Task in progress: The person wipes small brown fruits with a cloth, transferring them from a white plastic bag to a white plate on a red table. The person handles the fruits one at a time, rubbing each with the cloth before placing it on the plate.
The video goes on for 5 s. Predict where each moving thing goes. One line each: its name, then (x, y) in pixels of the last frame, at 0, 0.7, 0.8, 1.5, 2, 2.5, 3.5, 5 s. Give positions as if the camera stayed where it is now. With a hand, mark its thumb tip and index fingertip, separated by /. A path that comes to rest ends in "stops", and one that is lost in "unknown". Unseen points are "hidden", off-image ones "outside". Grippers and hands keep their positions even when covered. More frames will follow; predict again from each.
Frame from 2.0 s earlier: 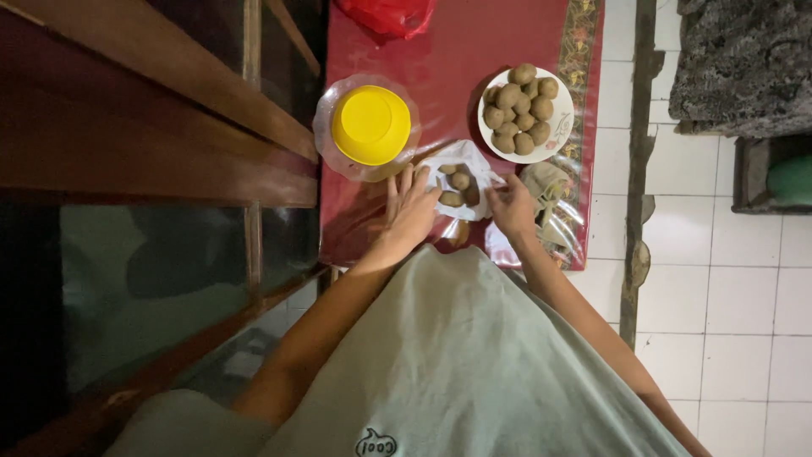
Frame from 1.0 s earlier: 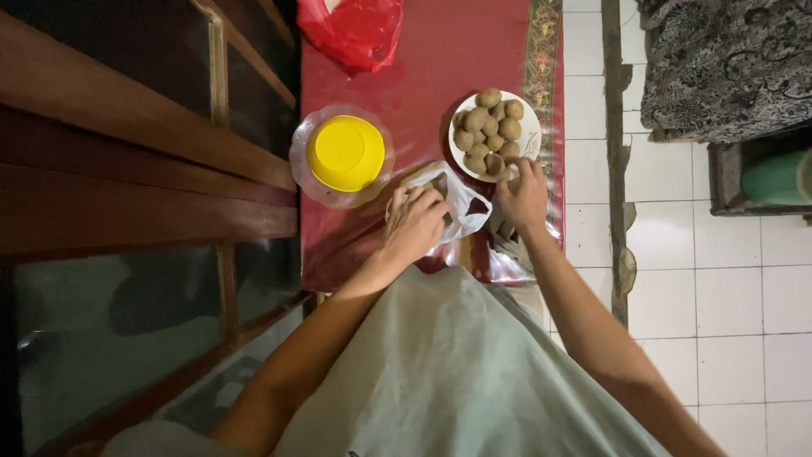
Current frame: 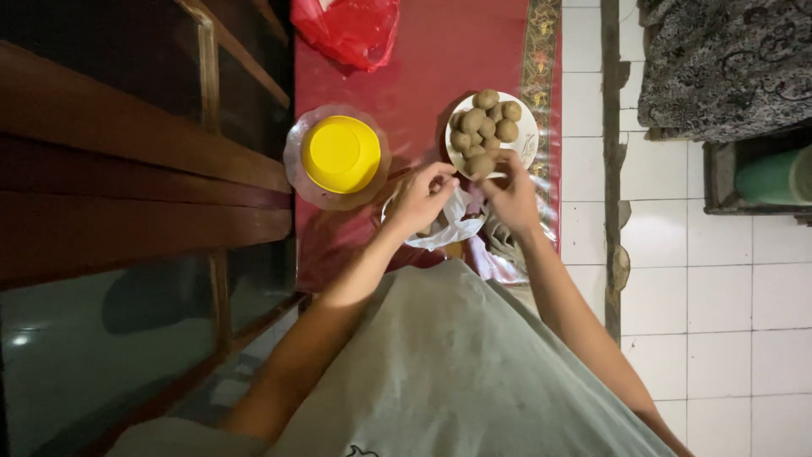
grey-green cloth: (504, 239) (519, 205) (516, 206) (471, 196) (450, 211) (442, 210) (421, 183) (418, 169)
small brown fruit: (480, 165) (450, 192) (450, 192) (449, 191) (436, 188) (429, 192) hidden (404, 152)
left hand: (456, 183)/(454, 172) (451, 199)/(451, 168) (448, 201)/(449, 174) (456, 200)/(453, 186) (444, 191)/(440, 170) (428, 196)/(435, 179) (415, 173)/(407, 158) (412, 153)/(417, 148)
right hand: (474, 177)/(486, 154) (501, 226)/(520, 192) (495, 224)/(511, 197) (473, 192)/(484, 169) (463, 203)/(468, 174) (451, 206)/(457, 179) (430, 186)/(437, 152) (434, 154)/(435, 128)

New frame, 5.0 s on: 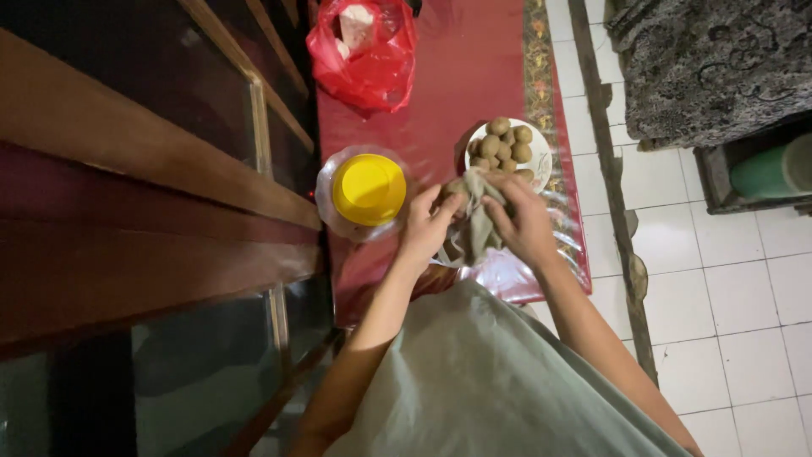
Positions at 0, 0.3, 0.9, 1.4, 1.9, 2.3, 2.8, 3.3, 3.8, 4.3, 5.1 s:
grey-green cloth: (473, 213) (557, 220) (547, 248) stops
white plastic bag: (448, 251) (448, 251) (448, 251) (448, 251) (448, 251) (478, 227) (477, 233) (479, 231) (477, 230) (470, 231) (469, 232)
small brown fruit: (454, 197) (454, 190) (468, 212) (473, 216) (471, 224) (467, 234) (468, 237) (469, 240) hidden hidden hidden
left hand: (459, 196)/(462, 190) (457, 200)/(457, 180) (469, 226)/(469, 209) (473, 224)/(467, 215) (468, 235)/(465, 217) (460, 269)/(455, 250) (456, 257)/(455, 246) (453, 251)/(455, 251) (457, 247)/(454, 247) (462, 248)/(459, 233) (471, 246)/(463, 236)
right hand: (486, 197)/(486, 172) (567, 207)/(575, 183) (466, 223)/(463, 200) (490, 212)/(476, 208) (477, 220)/(473, 214) (464, 239)/(462, 221) (486, 238)/(494, 230) (475, 251)/(471, 229) (483, 235)/(485, 224) (521, 209)/(529, 193) (504, 239)/(513, 224)

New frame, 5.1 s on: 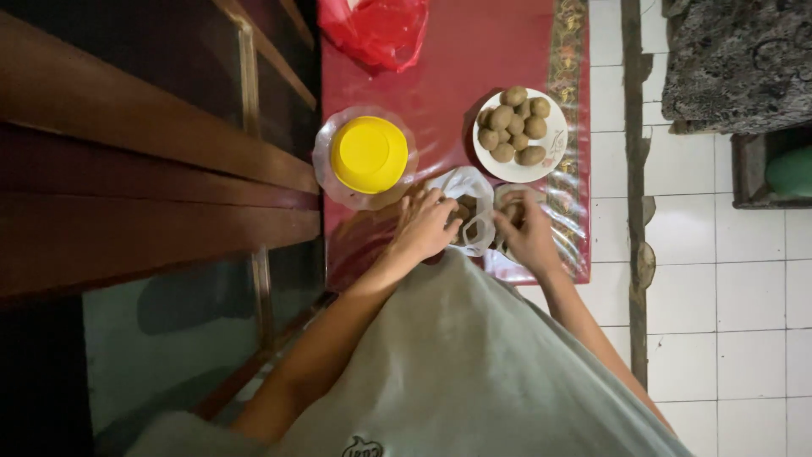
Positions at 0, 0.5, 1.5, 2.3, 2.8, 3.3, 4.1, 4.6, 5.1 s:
grey-green cloth: (514, 209) (514, 209) (440, 144) (437, 108) (424, 99) (448, 92) (457, 107) (450, 124) (453, 114)
white plastic bag: (463, 208) (439, 199) stops
small brown fruit: (458, 215) (463, 210) hidden (433, 130) (430, 127) (429, 124) (437, 126) stops
left hand: (462, 222)/(455, 211) (469, 219)/(468, 200) (440, 180)/(446, 168) (427, 138)/(422, 109) (424, 131)/(416, 123) (425, 128)/(426, 108) (436, 136)/(436, 111) (437, 139)/(437, 112) (439, 130)/(436, 101)
right hand: (496, 216)/(507, 202) (480, 233)/(481, 196) (450, 176)/(465, 138) (436, 134)/(453, 104) (432, 142)/(433, 107) (454, 122)/(460, 92) (457, 130)/(463, 102) (452, 138)/(456, 110) (450, 126)/(454, 98)

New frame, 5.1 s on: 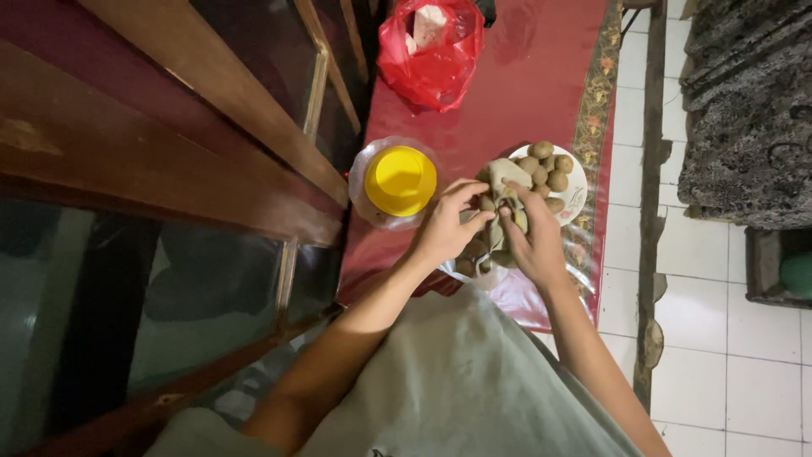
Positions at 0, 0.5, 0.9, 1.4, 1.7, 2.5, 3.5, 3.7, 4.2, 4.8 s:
grey-green cloth: (507, 203) (516, 216) (515, 226) (525, 235) (543, 243) (571, 287) stops
white plastic bag: (473, 264) (473, 264) (473, 264) (473, 264) (473, 264) (473, 264) (485, 257) (473, 257) (450, 255) (455, 254)
small brown fruit: (486, 203) (491, 201) (493, 208) (507, 222) (514, 238) (512, 278) (480, 240) (469, 243) hidden hidden
left hand: (491, 214)/(490, 187) (496, 216)/(495, 189) (498, 217)/(498, 193) (507, 232)/(511, 206) (515, 253)/(517, 227) (525, 296)/(517, 274) (458, 271)/(441, 246) (446, 259)/(439, 256) (420, 232)/(423, 236) (419, 234)/(423, 237)
right hand: (503, 213)/(509, 187) (515, 213)/(522, 187) (513, 220)/(520, 194) (520, 231)/(529, 216) (549, 255)/(557, 228) (533, 290)/(524, 261) (475, 278)/(480, 252) (481, 289)/(484, 259) (497, 261)/(498, 250) (500, 263)/(495, 243)

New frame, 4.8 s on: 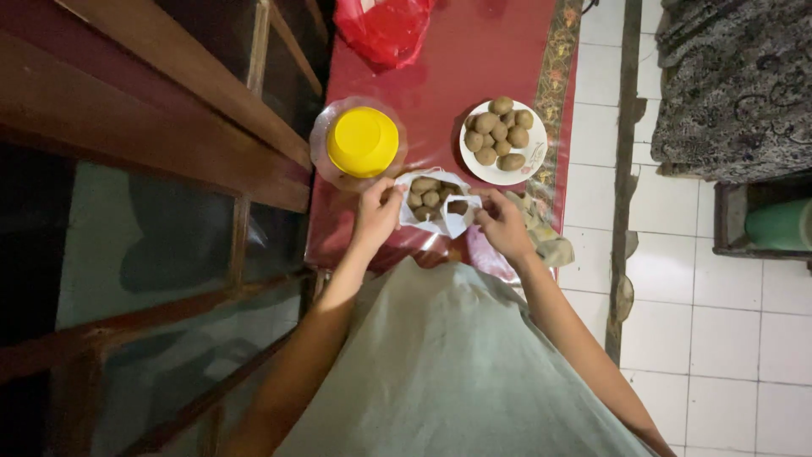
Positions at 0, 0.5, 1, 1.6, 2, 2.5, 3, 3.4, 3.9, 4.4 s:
grey-green cloth: (540, 231) (544, 215) (628, 240) (628, 240) (628, 240) (549, 239) (480, 207) (470, 219) (451, 195) (462, 175)
white plastic bag: (435, 203) (502, 192) (454, 235) stops
small brown fruit: (510, 161) (510, 161) (523, 159) (527, 169) (520, 203) (473, 200) (443, 191) (443, 179) (427, 173) (439, 180)
left hand: (399, 189)/(403, 192) (474, 220)/(472, 184) (508, 220)/(504, 193) (518, 224)/(518, 209) (523, 202)/(513, 186) (489, 202)/(482, 194) (461, 195)/(450, 180) (447, 188)/(442, 167) (434, 172)/(433, 156) (442, 179)/(438, 165)
right hand: (478, 214)/(473, 196) (510, 235)/(526, 196) (519, 186)/(525, 153) (522, 174)/(534, 156) (524, 212)/(532, 191) (514, 247)/(537, 203) (466, 214)/(466, 167) (460, 185)/(462, 171) (454, 187)/(449, 157) (457, 182)/(459, 149)

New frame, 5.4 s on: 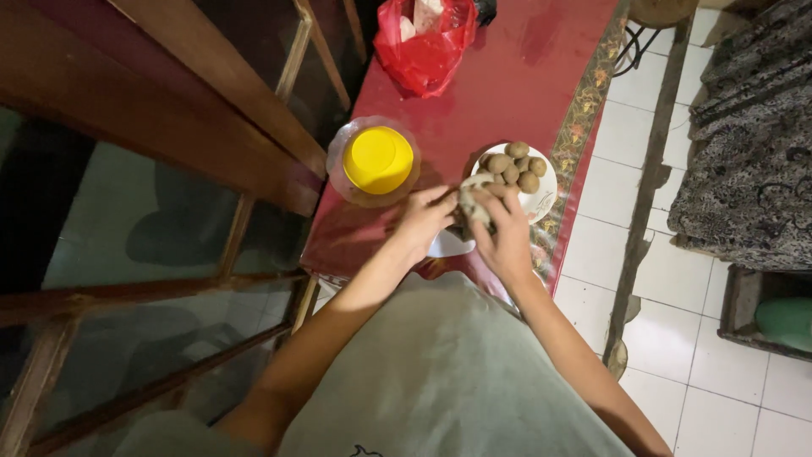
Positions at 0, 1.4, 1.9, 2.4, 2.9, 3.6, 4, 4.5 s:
grey-green cloth: (475, 203) (506, 227) (518, 262) (525, 269) stops
white plastic bag: (449, 242) (449, 242) (449, 242) (437, 232) (440, 227) (451, 228) (447, 220) (455, 221)
small brown fruit: hidden (483, 220) (469, 230) (474, 240) hidden hidden hidden hidden
left hand: (457, 197)/(462, 189) (487, 232)/(490, 207) (470, 241)/(468, 219) (456, 243)/(453, 223) (438, 241)/(436, 235) (449, 237)/(438, 234) (451, 242)/(437, 244) (440, 206)/(439, 215)
right hand: (477, 219)/(475, 194) (506, 239)/(503, 215) (500, 278)/(505, 241) (466, 248)/(467, 230) (425, 259)/(426, 238) (414, 269)/(435, 229) (425, 260)/(434, 236) (442, 260)/(458, 213)

